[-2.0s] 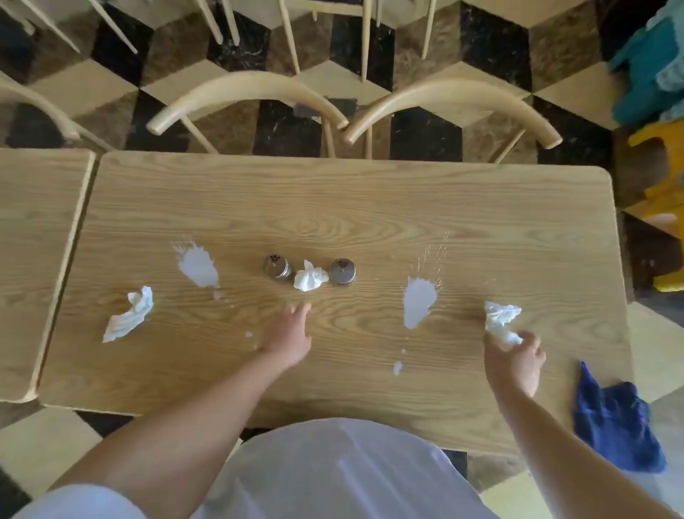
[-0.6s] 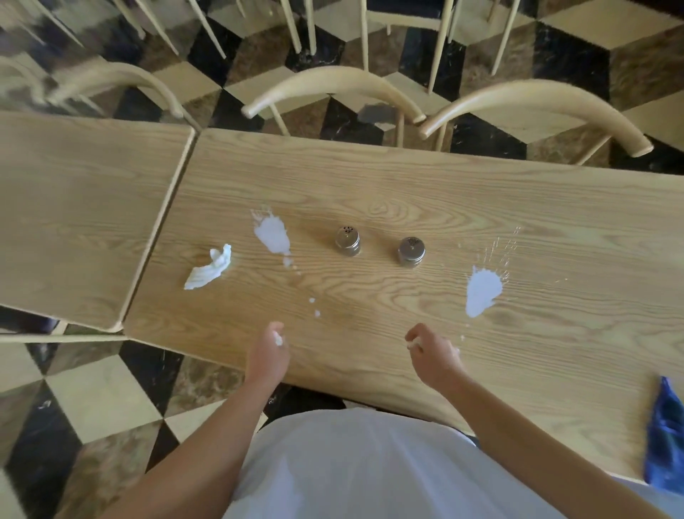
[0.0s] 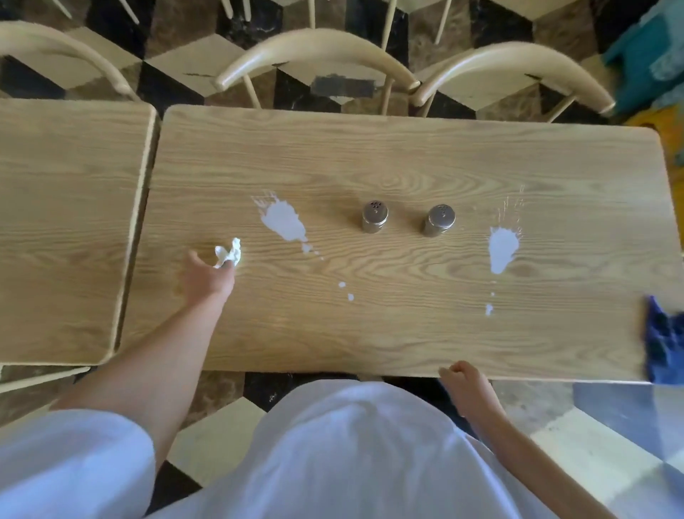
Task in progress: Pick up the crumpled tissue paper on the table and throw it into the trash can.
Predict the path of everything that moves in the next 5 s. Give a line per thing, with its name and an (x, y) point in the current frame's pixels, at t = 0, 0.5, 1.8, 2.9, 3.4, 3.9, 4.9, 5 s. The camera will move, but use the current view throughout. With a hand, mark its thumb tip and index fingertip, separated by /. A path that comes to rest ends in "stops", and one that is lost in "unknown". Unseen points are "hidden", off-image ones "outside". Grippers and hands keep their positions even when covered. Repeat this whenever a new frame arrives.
crumpled white tissue: hidden hidden hidden outside outside outside (616, 314) (609, 309)
long crumpled white tissue: (226, 256) (317, 307) hidden outside outside outside (616, 314) (610, 309)
left hand: (229, 261)/(198, 258) (303, 314)/(309, 321) (600, 498)/(602, 511) outside outside outside (659, 302)/(646, 302) (650, 298)/(640, 299)
right hand: (443, 375)/(451, 387) (445, 415)/(440, 417) outside outside outside outside outside outside/(677, 272)

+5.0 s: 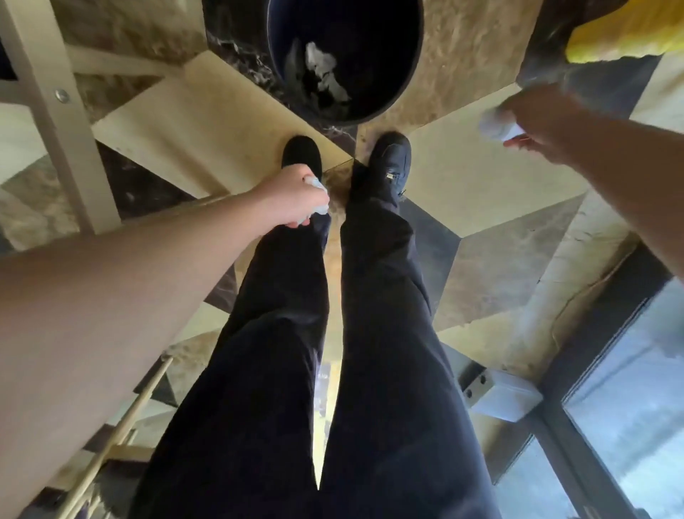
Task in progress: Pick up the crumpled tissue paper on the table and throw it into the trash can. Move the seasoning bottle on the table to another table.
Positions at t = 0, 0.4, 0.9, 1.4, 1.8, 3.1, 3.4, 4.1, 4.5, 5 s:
crumpled white tissue: (499, 125) (376, 110) (345, 22) (345, 22) (345, 22) hidden hidden hidden hidden hidden
crumpled white tissue: (316, 194) (312, 87) (314, 63) (314, 63) (314, 63) hidden hidden hidden hidden hidden
long crumpled white tissue: (316, 194) (312, 87) (314, 63) (314, 63) (314, 63) hidden hidden hidden hidden hidden
left hand: (322, 200)/(321, 195) (333, 102)/(313, 75) (311, 144)/(306, 139) (97, 107)/(165, 108) (62, 477)/(91, 443) outside unknown
right hand: (492, 122)/(489, 122) (372, 110)/(376, 97) (415, 121)/(418, 117) (466, 200)/(443, 223) outside/(414, 516) unknown

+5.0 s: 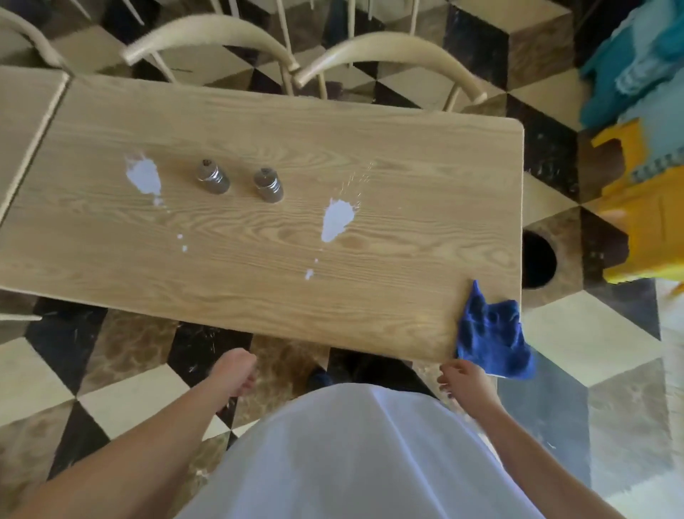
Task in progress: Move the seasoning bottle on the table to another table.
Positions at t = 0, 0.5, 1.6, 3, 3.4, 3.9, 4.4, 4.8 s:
metal seasoning shaker: (213, 177) (213, 177) (215, 179) (119, 326) (15, 372) outside outside outside
metal seasoning shaker: (268, 184) (268, 184) (271, 179) (221, 278) (132, 321) outside outside outside
left hand: (253, 362)/(256, 368) (307, 319)/(312, 328) (225, 183)/(215, 174) (134, 330)/(120, 328) (30, 371)/(17, 374) outside outside outside
right hand: (447, 375)/(441, 382) (396, 313)/(387, 318) (255, 180)/(275, 173) (205, 288)/(216, 270) (109, 337)/(132, 319) outside outside outside

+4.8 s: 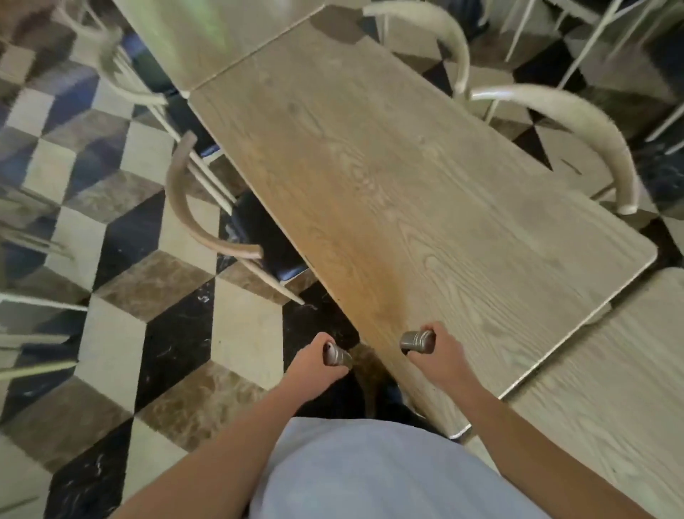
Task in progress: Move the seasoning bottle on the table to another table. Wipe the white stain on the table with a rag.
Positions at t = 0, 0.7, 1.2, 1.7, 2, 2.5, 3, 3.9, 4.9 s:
metal seasoning shaker: (336, 355) (382, 230) (411, 242) (428, 233) (431, 233) (429, 233) (429, 233) hidden hidden
metal seasoning shaker: (418, 341) (449, 309) (455, 304) (484, 283) (477, 283) (469, 290) (469, 290) (469, 290) hidden
left hand: (348, 367)/(337, 347) (380, 240)/(382, 229) (405, 249)/(418, 238) (429, 246)/(433, 226) (434, 245)/(433, 226) (413, 252)/(415, 229) (377, 259)/(377, 260) outside outside
right hand: (410, 356)/(419, 333) (434, 308)/(456, 309) (443, 301)/(463, 303) (470, 278)/(493, 283) (464, 275)/(486, 288) (441, 297)/(472, 317) (345, 393)/(341, 396) outside outside

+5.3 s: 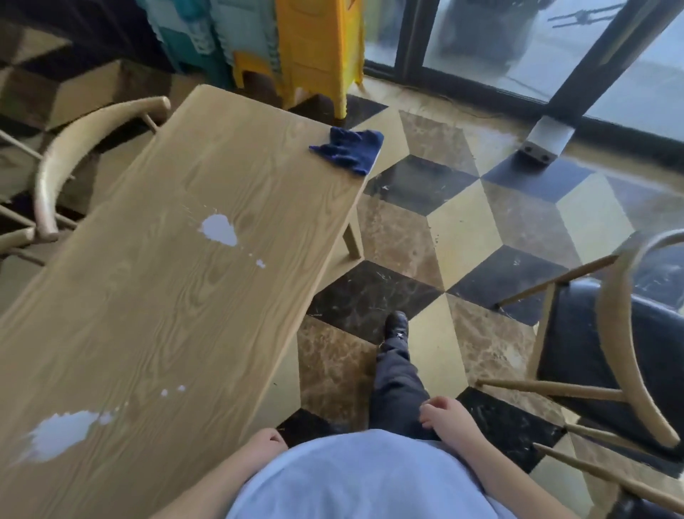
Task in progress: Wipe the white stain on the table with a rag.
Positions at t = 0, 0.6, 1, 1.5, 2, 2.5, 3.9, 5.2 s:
blue rag: (351, 149) (351, 149) (351, 149) (348, 148) (347, 153) (307, 174) (180, 179) (174, 175)
left hand: (283, 450)/(280, 452) (326, 292)/(329, 295) (298, 270)/(300, 267) (324, 239)/(312, 248) (321, 234)/(294, 251) (313, 237)/(294, 245) (225, 291)/(198, 285) (225, 293)/(198, 286)
right hand: (422, 412)/(418, 415) (424, 257)/(425, 262) (386, 192)/(389, 193) (351, 146)/(340, 143) (345, 162)/(327, 157) (303, 184)/(284, 182) (165, 189)/(152, 176) (171, 186)/(154, 188)

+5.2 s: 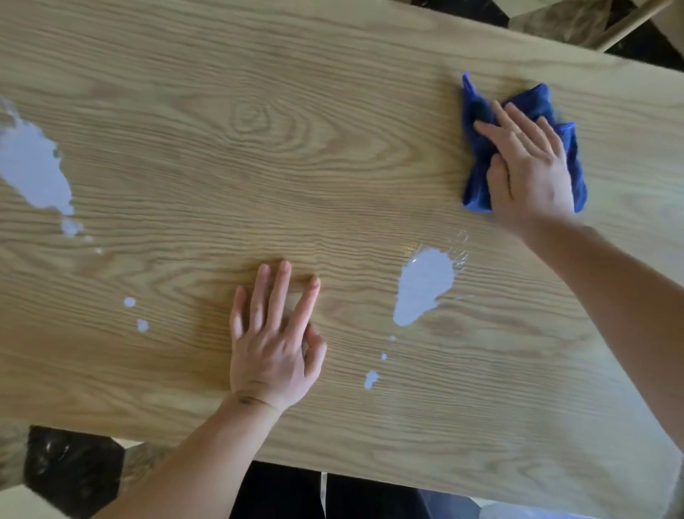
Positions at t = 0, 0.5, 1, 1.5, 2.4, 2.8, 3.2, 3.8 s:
blue rag: (523, 150) (523, 154) (519, 169) (399, 344) (502, 147) (416, 281) (403, 399) hidden
right hand: (498, 156)/(485, 119) (455, 218)/(461, 133) (471, 191)/(454, 156) (345, 401)/(334, 345) (458, 146)/(467, 100) (366, 283)/(386, 237) (362, 415)/(360, 367) unknown

